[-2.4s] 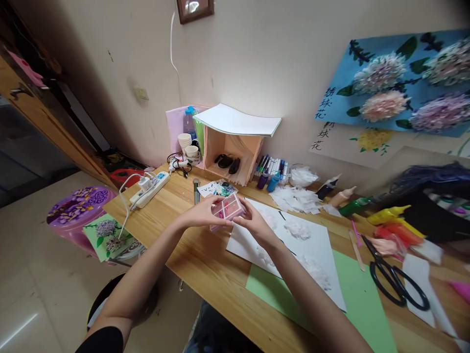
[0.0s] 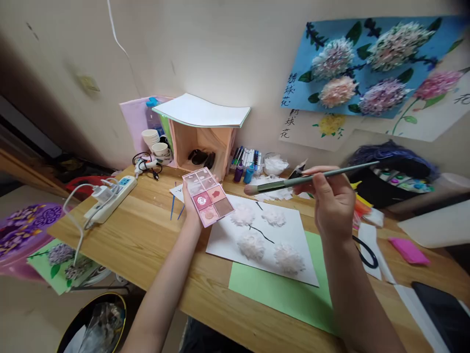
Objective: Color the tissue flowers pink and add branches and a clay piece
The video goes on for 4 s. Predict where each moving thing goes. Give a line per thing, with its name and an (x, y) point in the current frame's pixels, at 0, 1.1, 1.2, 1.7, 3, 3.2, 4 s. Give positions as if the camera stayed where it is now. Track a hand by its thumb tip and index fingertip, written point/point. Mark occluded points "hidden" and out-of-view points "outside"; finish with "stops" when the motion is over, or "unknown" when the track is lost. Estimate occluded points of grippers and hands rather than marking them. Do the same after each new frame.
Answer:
pink makeup palette: (208, 196) (221, 209) (223, 209) (222, 210) (226, 212) (227, 212) (219, 208)
green-handled makeup brush: (308, 178) (262, 197) (267, 193) (262, 201) (262, 194) (262, 195) (281, 186)
left hand: (186, 180)/(210, 176) (202, 188)/(226, 187) (203, 188)/(227, 188) (203, 189)/(228, 189) (210, 189)/(235, 191) (210, 190)/(234, 191) (202, 189)/(226, 189)
right hand: (314, 174)/(306, 174) (264, 199)/(260, 198) (266, 196)/(262, 195) (260, 205)/(256, 203) (270, 182)/(268, 190) (266, 184)/(265, 192) (283, 177)/(281, 183)

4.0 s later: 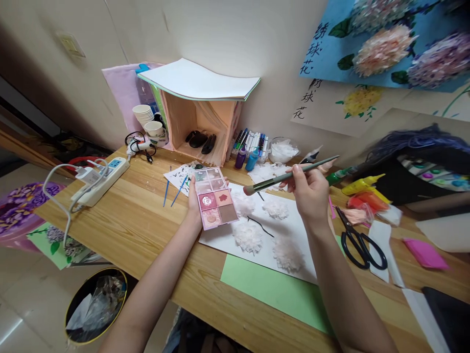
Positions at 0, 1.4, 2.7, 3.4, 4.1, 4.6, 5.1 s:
green-handled makeup brush: (289, 176) (261, 183) (264, 187) (265, 190) (271, 186) (266, 190) (255, 194)
right hand: (293, 165)/(288, 172) (264, 174)/(262, 179) (265, 179)/(263, 185) (264, 185)/(263, 190) (271, 185)/(268, 187) (269, 189)/(265, 188) (258, 195)/(251, 192)

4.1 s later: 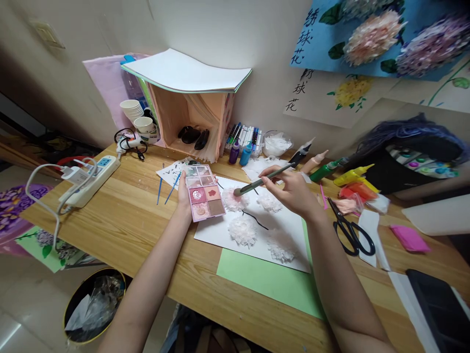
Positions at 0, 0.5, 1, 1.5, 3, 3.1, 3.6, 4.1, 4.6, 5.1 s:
green-handled makeup brush: (264, 179) (258, 184) (247, 188) (255, 185) (251, 192) (251, 192) (258, 184) (251, 182) (248, 185) (257, 190)
right hand: (263, 178)/(260, 181) (261, 183)/(257, 182) (250, 189)/(243, 187) (252, 187)/(246, 185) (248, 193)/(245, 196) (252, 192)/(248, 196) (259, 181)/(256, 184) (252, 180)/(248, 180) (249, 185)/(245, 185) (255, 192)/(250, 191)

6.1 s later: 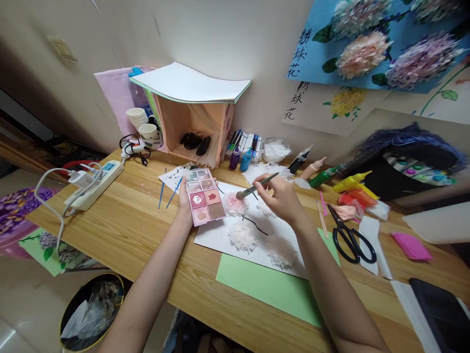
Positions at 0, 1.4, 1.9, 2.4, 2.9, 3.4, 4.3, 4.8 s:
pink makeup palette: (204, 196) (205, 197) (203, 197) (205, 197) (201, 196) (215, 203) stops
green-handled makeup brush: (257, 186) (239, 199) (238, 202) (245, 192) (287, 175) (308, 197) stops
left hand: (186, 176)/(210, 176) (188, 176)/(213, 178) (187, 177)/(211, 178) (189, 176)/(214, 178) (186, 176)/(209, 174) (197, 180)/(218, 179) stops
right hand: (258, 184)/(255, 186) (239, 201)/(232, 201) (240, 205)/(234, 206) (246, 195)/(240, 194) (289, 177)/(280, 176) (309, 197)/(304, 198) (307, 191)/(301, 192) (314, 190)/(307, 193)

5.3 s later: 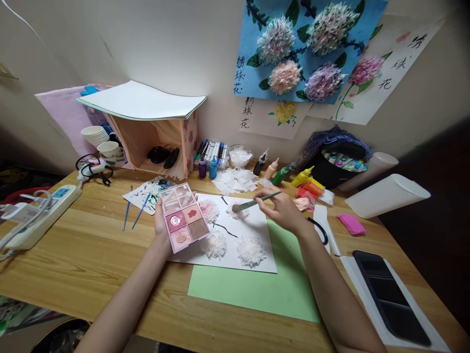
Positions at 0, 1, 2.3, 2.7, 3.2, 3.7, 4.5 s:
green-handled makeup brush: (256, 201) (264, 195) (229, 216) (232, 219) (230, 220) (247, 200) (258, 196)
right hand: (259, 199)/(257, 200) (265, 192)/(261, 193) (234, 222)/(224, 217) (235, 223)/(227, 220) (232, 222)/(222, 219) (258, 193)/(250, 197) (261, 191)/(259, 195)

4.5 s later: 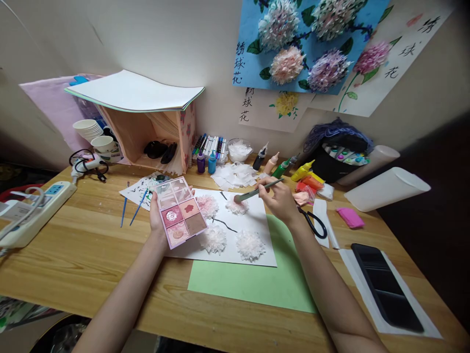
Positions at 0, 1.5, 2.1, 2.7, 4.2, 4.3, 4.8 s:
green-handled makeup brush: (258, 190) (235, 220) (229, 223) (235, 216) (235, 235) (232, 236) (236, 228)
left hand: (158, 190)/(184, 186) (156, 191)/(189, 187) (158, 192)/(188, 190) (164, 192)/(194, 191) (148, 190)/(176, 183) stops
right hand: (261, 185)/(259, 190) (238, 221)/(229, 219) (230, 225)/(224, 225) (236, 215)/(233, 216) (228, 236)/(228, 237) (229, 235)/(228, 235) (230, 231)/(230, 231)

